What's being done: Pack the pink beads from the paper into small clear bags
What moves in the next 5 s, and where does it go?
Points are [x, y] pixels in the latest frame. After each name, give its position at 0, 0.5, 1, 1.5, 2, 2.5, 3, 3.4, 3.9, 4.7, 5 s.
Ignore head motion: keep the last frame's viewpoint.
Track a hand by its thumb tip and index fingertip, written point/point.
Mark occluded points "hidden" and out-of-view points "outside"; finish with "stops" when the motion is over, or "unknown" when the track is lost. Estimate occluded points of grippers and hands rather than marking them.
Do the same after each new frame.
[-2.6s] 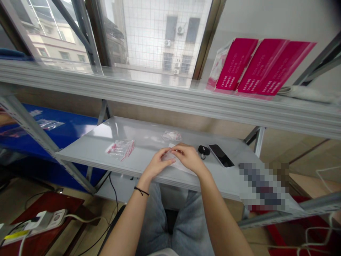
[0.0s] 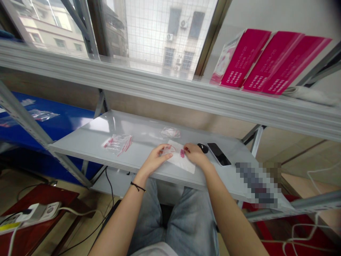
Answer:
small clear zip bag: [168, 151] [168, 151] [168, 150] [167, 151] [168, 150] [163, 155] [162, 158] [169, 154] [173, 195] [177, 196] [177, 198]
left hand: [172, 154]/[172, 147] [172, 154]/[172, 147] [172, 155]/[172, 147] [173, 155]/[172, 147] [172, 155]/[172, 147] [161, 150]/[165, 146] [161, 150]/[169, 152] [165, 149]/[168, 147] [171, 184]/[170, 190] [178, 188]/[178, 192] [179, 190]/[177, 196]
right hand: [186, 150]/[184, 151] [186, 150]/[184, 151] [185, 145]/[183, 146] [172, 146]/[167, 146] [182, 142]/[178, 142] [177, 149]/[172, 141] [168, 154]/[165, 152] [173, 151]/[175, 154] [182, 191]/[186, 199] [180, 190]/[179, 195] [180, 191]/[180, 199]

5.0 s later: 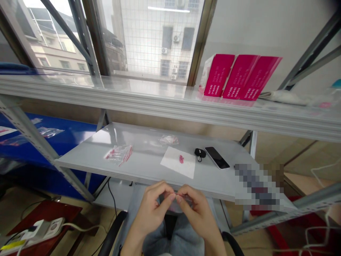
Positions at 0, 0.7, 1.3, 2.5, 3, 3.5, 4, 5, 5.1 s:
small clear zip bag: [175, 202] [173, 200] [176, 202] [161, 189] [127, 148] hidden hidden hidden hidden
small clear zip bag: hidden hidden hidden hidden hidden hidden hidden [163, 138] [160, 145]
left hand: [176, 194]/[175, 201] [171, 191]/[170, 195] [174, 189]/[172, 200] [168, 192]/[160, 168] [125, 151]/[132, 134] [141, 154]/[151, 143] [165, 149]/[168, 147] [163, 134]/[163, 136] [160, 140]/[161, 142]
right hand: [177, 195]/[178, 204] [179, 194]/[184, 203] [183, 191]/[186, 200] [162, 192]/[160, 198] [195, 187]/[191, 187] [187, 185]/[183, 190] [190, 162]/[186, 161] [189, 160]/[182, 157] [188, 160]/[182, 157]

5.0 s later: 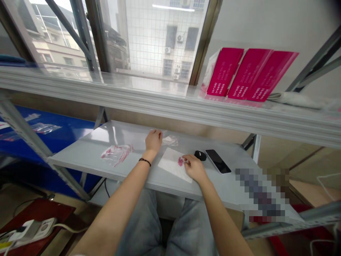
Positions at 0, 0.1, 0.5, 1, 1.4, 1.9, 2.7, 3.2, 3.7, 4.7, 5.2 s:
small clear zip bag: [161, 139] [158, 145] [161, 157] [171, 162] [172, 164] [172, 173] [165, 180] [166, 181] [167, 184] [166, 165] [165, 161]
left hand: [162, 134]/[162, 136] [159, 140]/[159, 142] [162, 160]/[164, 158] [168, 159]/[167, 161] [169, 168]/[173, 170] [170, 177]/[174, 175] [174, 191]/[174, 170] [175, 193]/[173, 170] [177, 194]/[175, 175] [173, 171]/[170, 158] [171, 166]/[169, 157]
right hand: [188, 163]/[181, 159] [187, 162]/[180, 159] [185, 161]/[180, 159] [181, 160]/[179, 160] [174, 164]/[173, 170] [172, 170]/[173, 175] [170, 179]/[174, 176] [175, 184]/[168, 191] [176, 185]/[171, 194] [188, 162]/[181, 160] [188, 162]/[182, 159]

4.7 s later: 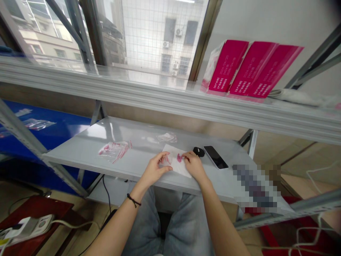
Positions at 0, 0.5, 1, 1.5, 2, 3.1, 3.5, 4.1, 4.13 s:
right hand: [187, 158]/[180, 156] [187, 158]/[182, 155] [184, 158]/[181, 157] [186, 159]/[182, 156] [184, 158]/[181, 159] [178, 153]/[175, 155] [172, 153]/[168, 157] [184, 155]/[177, 153] [184, 155]/[177, 154]

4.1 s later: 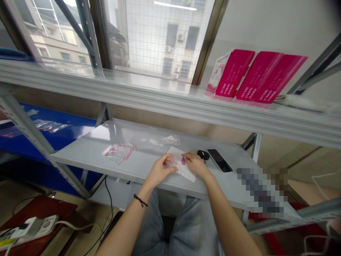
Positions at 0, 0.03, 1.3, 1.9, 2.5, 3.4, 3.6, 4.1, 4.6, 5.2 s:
left hand: [177, 169]/[174, 158] [177, 169]/[174, 158] [176, 168]/[174, 158] [176, 168]/[174, 158] [176, 168]/[175, 158] [177, 169]/[174, 155] [178, 170]/[176, 156] [177, 168]/[175, 157] [177, 168]/[175, 157] [165, 158]/[170, 154]
right hand: [188, 158]/[181, 157] [188, 159]/[181, 158] [189, 161]/[186, 159] [189, 161]/[186, 163] [190, 161]/[186, 162] [176, 157]/[174, 158] [175, 157]/[173, 160] [188, 154]/[182, 154] [189, 160]/[184, 160] [188, 158]/[182, 157]

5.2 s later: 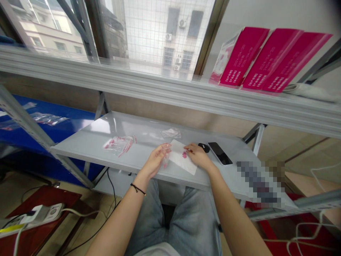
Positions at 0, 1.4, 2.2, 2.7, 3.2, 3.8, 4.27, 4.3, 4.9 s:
small clear zip bag: [166, 156] [173, 165] [178, 191] [176, 191] [177, 191] [177, 196] [176, 194] [175, 195] [176, 201]
left hand: [165, 150]/[170, 146] [170, 153]/[170, 155] [174, 182]/[174, 189] [175, 185]/[176, 192] [161, 181]/[161, 188] [174, 186]/[173, 194] [173, 187]/[173, 189] [173, 187]/[173, 190] [178, 187]/[183, 194]
right hand: [188, 150]/[183, 150] [180, 156]/[180, 159] [183, 188]/[181, 183] [179, 187]/[176, 192] [191, 185]/[189, 181] [181, 186]/[181, 192] [182, 187]/[184, 195] stops

